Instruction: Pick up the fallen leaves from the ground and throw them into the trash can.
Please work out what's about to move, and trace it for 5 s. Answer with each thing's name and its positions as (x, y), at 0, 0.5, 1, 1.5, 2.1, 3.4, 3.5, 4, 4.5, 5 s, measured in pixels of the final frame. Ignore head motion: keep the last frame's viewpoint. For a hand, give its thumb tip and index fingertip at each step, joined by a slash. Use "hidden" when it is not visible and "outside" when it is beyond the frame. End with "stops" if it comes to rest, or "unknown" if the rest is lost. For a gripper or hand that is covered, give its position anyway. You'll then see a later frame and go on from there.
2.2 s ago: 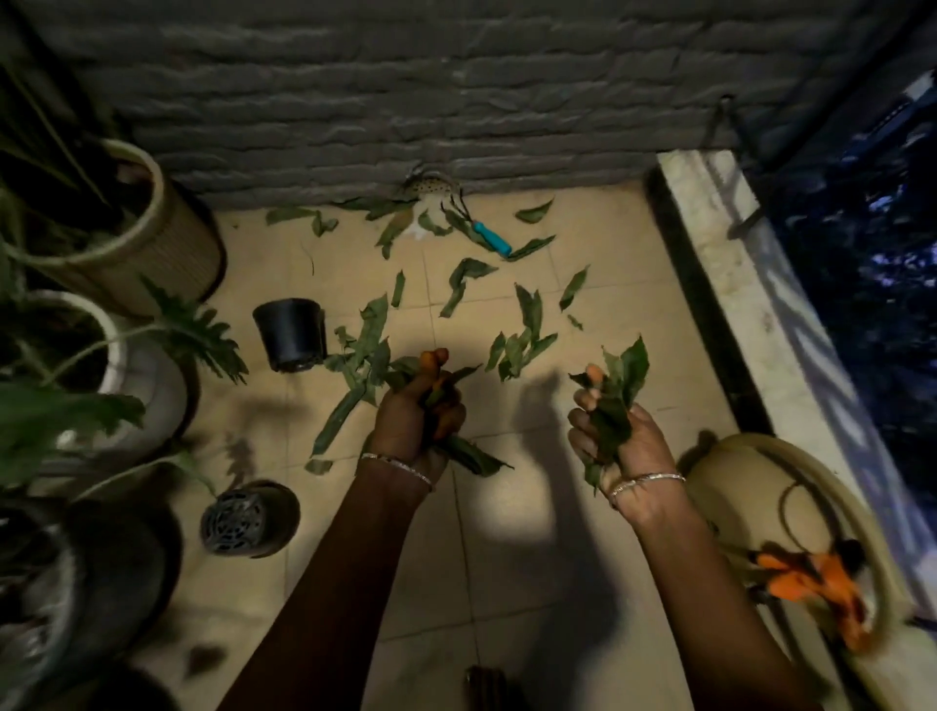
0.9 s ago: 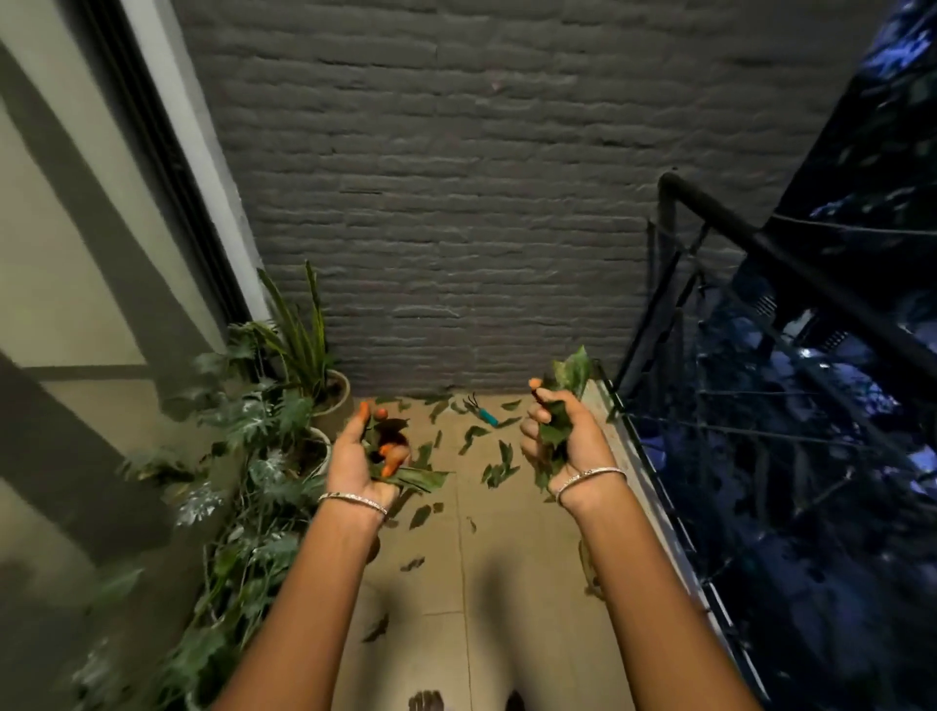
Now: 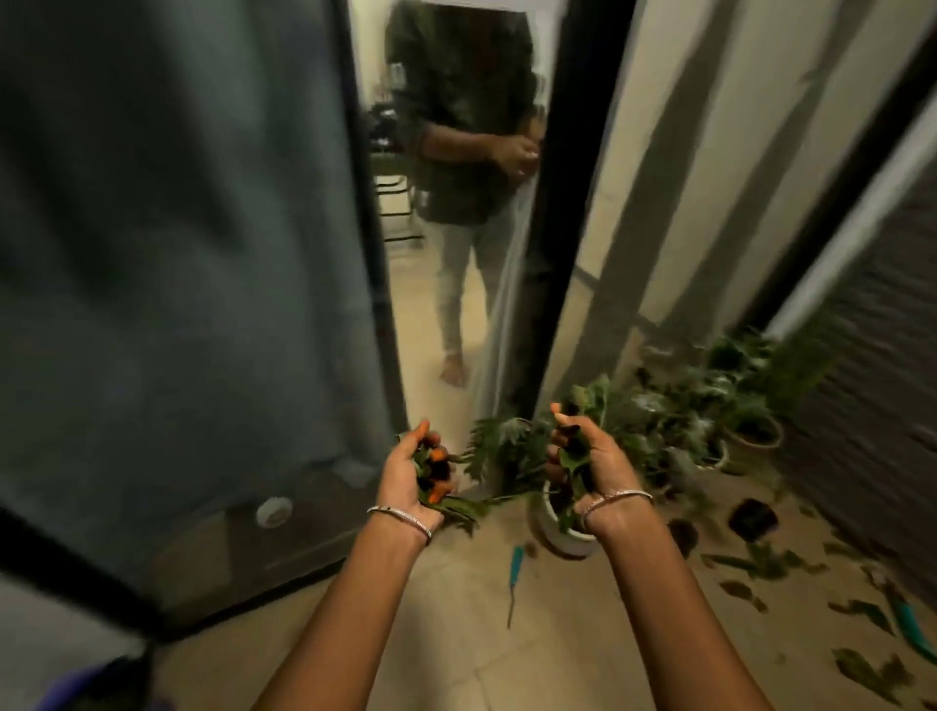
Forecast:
bunch of green leaves: (439, 487) outside outside outside outside hidden hidden hidden hidden hidden
bunch of green leaves: (577, 447) (146, 539) (52, 654) (67, 696) outside hidden hidden hidden hidden hidden
left hand: (432, 422)/(435, 444) outside outside outside outside (12, 549)/(8, 544) (60, 522)/(58, 517) (440, 477)/(453, 474) (828, 571)/(854, 584) (892, 515)/(908, 518)
right hand: (556, 420)/(550, 411) (118, 534)/(105, 529) (22, 670)/(12, 673) outside/(52, 704) (110, 687)/(107, 692) (132, 535)/(111, 529) (173, 515)/(147, 510) (552, 528)/(530, 508) outside outside

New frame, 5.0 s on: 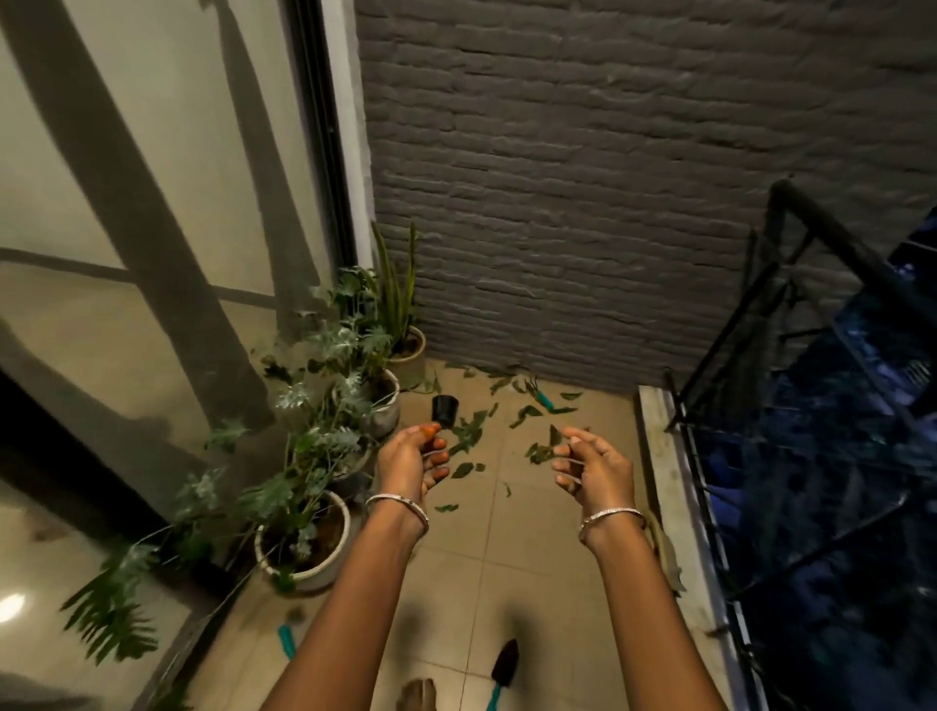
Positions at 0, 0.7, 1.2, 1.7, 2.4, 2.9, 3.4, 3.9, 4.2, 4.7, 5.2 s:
handful of green leaves: hidden hidden hidden hidden hidden (510, 456) (462, 454) (461, 470) (434, 476) (430, 487) (435, 485)
left hand: (432, 433)/(439, 431) (508, 356)/(513, 352) (550, 347)/(557, 350) (543, 404)/(545, 408) (529, 438)/(535, 440) (510, 446)/(516, 451) (464, 441)/(470, 447) (458, 450)/(473, 458) (435, 460)/(435, 467) (430, 473)/(433, 478) (429, 469)/(432, 478)
right hand: (574, 442)/(560, 434) (621, 392)/(615, 384) (636, 394)/(631, 390) (600, 456)/(596, 452) (585, 473)/(590, 471) (512, 454)/(514, 452) (505, 500)/(506, 498) (462, 460)/(465, 458) (458, 485)/(458, 481) (452, 493)/(454, 492) (445, 465)/(445, 464)

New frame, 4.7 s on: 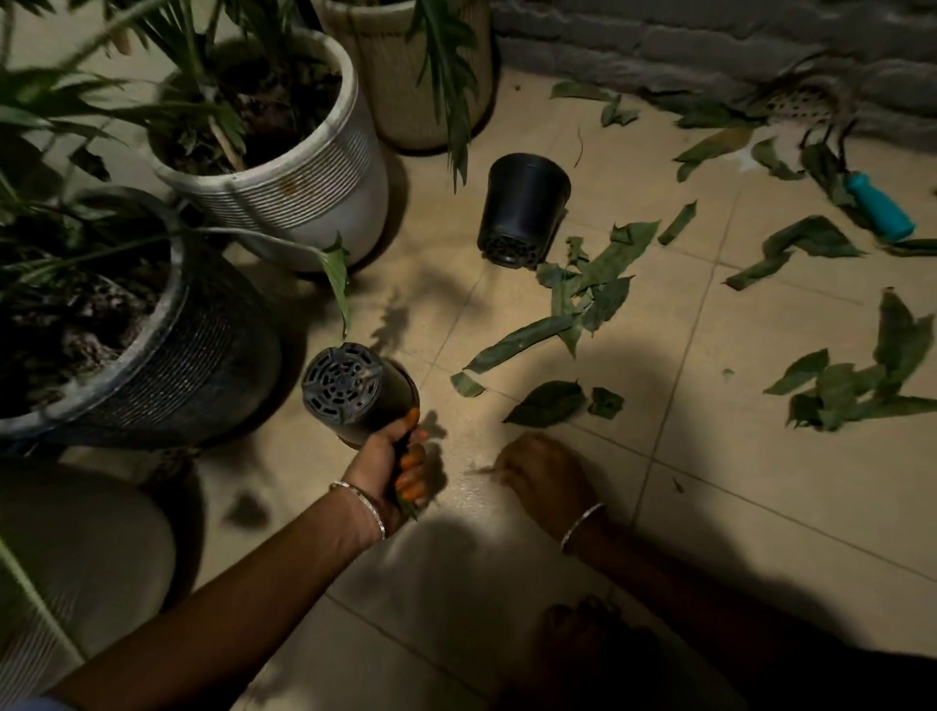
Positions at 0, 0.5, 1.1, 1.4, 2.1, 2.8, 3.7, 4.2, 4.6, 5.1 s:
handful of green leaves: (406, 469) (430, 457) (414, 458) (440, 407) (468, 390) (592, 392) (683, 381) (744, 385) (742, 400) (787, 383)
handful of long green leaves: hidden hidden (499, 333) (548, 296) (541, 405) (842, 358) (837, 389) outside outside outside
left hand: (419, 413)/(418, 441) (422, 397)/(422, 436) (432, 408)/(424, 437) (459, 395)/(449, 395) (476, 378)/(468, 383) (621, 389)/(595, 381) (690, 365)/(709, 367) (769, 357)/(745, 340) (765, 408)/(746, 379) (815, 350)/(797, 359)
right hand: (492, 476)/(497, 476) (470, 397)/(474, 394) (525, 334)/(516, 331) (554, 294)/(556, 300) (531, 427)/(536, 379) (844, 339)/(818, 341) (795, 385)/(845, 392) outside outside outside

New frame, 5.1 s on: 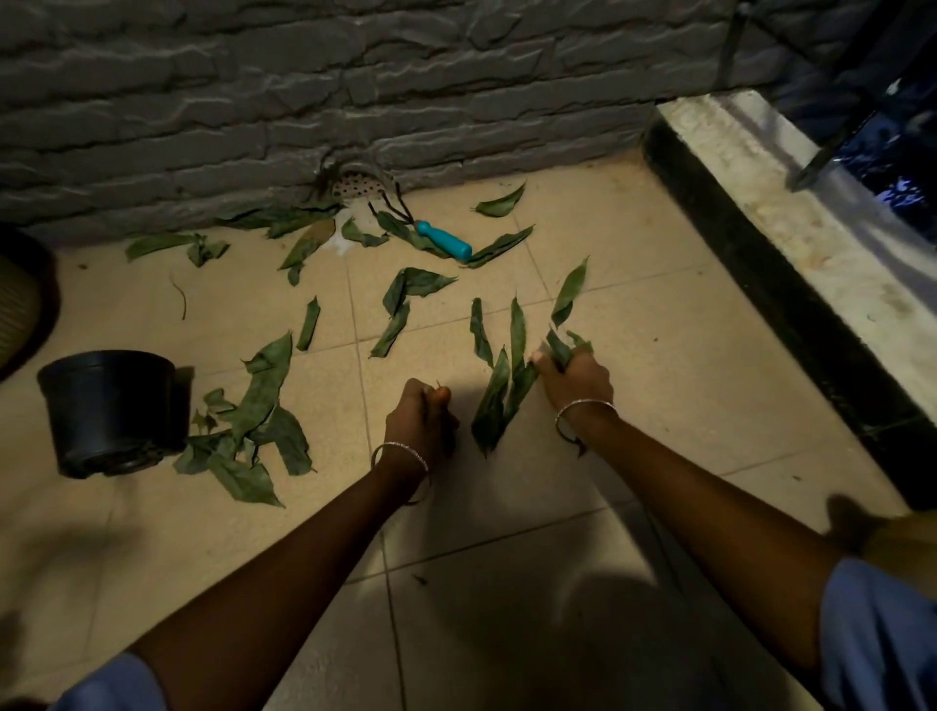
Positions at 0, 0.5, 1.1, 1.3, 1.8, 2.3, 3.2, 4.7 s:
handful of green leaves: (442, 425) (494, 390) (430, 417) (418, 417) (441, 382) (439, 380) (249, 331) hidden
handful of long green leaves: (562, 356) (530, 379) (555, 391) (563, 385) (652, 351) (667, 366) (522, 304) hidden
left hand: (441, 388)/(438, 399) (509, 399)/(477, 384) (435, 401)/(446, 403) (425, 405)/(441, 392) (452, 355)/(469, 341) (451, 352)/(464, 338) (175, 184)/(269, 232) unknown
right hand: (537, 351)/(561, 362) (521, 362)/(535, 369) (548, 382)/(548, 363) (552, 382)/(540, 364) (653, 300)/(610, 342) (649, 344)/(679, 352) (476, 200)/(515, 231) unknown

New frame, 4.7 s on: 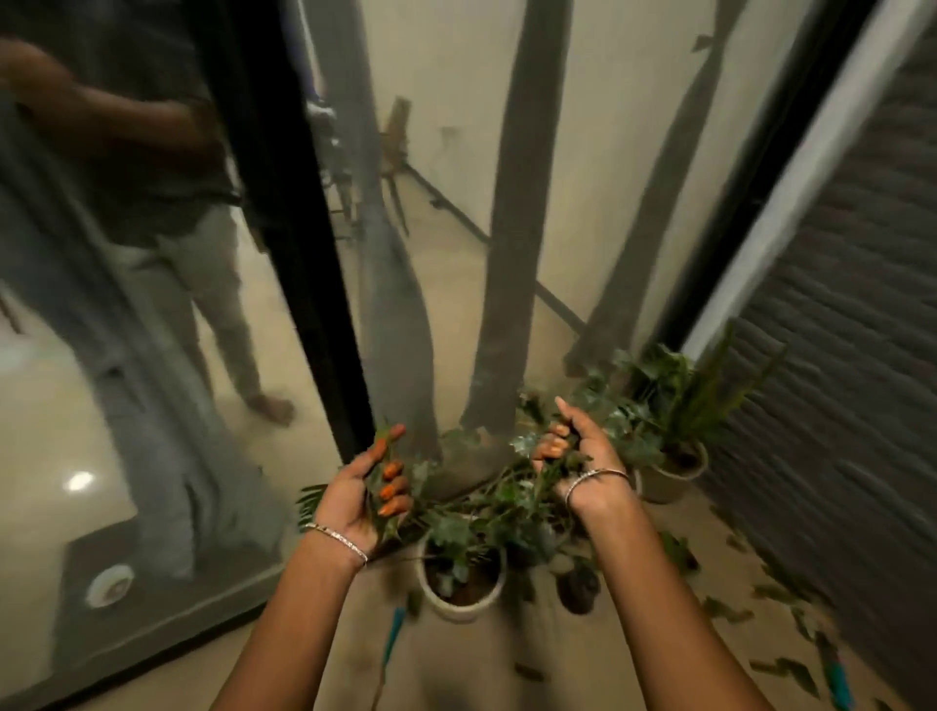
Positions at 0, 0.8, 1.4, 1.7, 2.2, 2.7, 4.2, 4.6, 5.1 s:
handful of green leaves: (378, 484) outside outside outside outside outside hidden hidden hidden
handful of long green leaves: (564, 452) outside outside outside outside outside hidden hidden hidden
left hand: (390, 446)/(405, 432) outside outside outside outside outside outside outside outside
right hand: (554, 403)/(568, 429) outside outside outside outside outside outside outside outside

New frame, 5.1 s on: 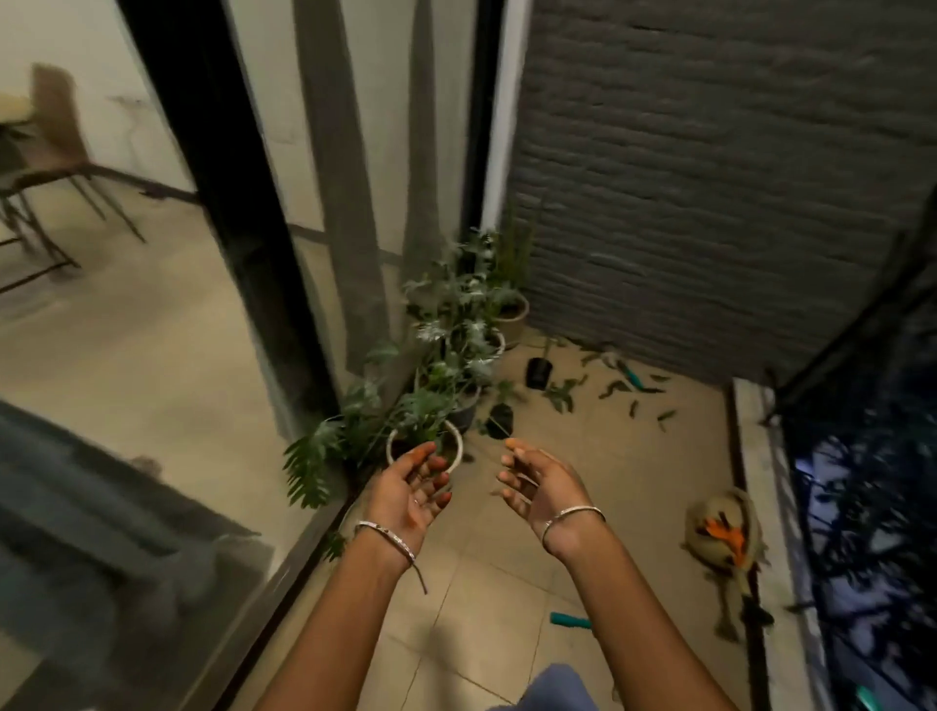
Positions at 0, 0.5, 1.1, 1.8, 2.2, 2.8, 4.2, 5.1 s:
pointed green leaf: (666, 416) (666, 416) (666, 416) (666, 416) (666, 416) (666, 416) (662, 406) (644, 403)
narrow green leaf: (634, 409) (634, 409) (634, 409) (634, 409) (634, 409) (634, 409) (634, 409) (604, 389)
left hand: (424, 457)/(442, 450) (573, 375)/(591, 374) (660, 313)/(672, 313) (664, 277)/(669, 282) (653, 313)/(658, 318) (634, 388)/(637, 392) (632, 392)/(637, 396) (612, 383)/(613, 387)
right hand: (515, 455)/(502, 446) (661, 399)/(652, 391) (745, 342)/(736, 337) (738, 307)/(731, 312) (707, 360)/(705, 361) (664, 424)/(668, 428) (660, 409)/(662, 409) (641, 404)/(642, 404)

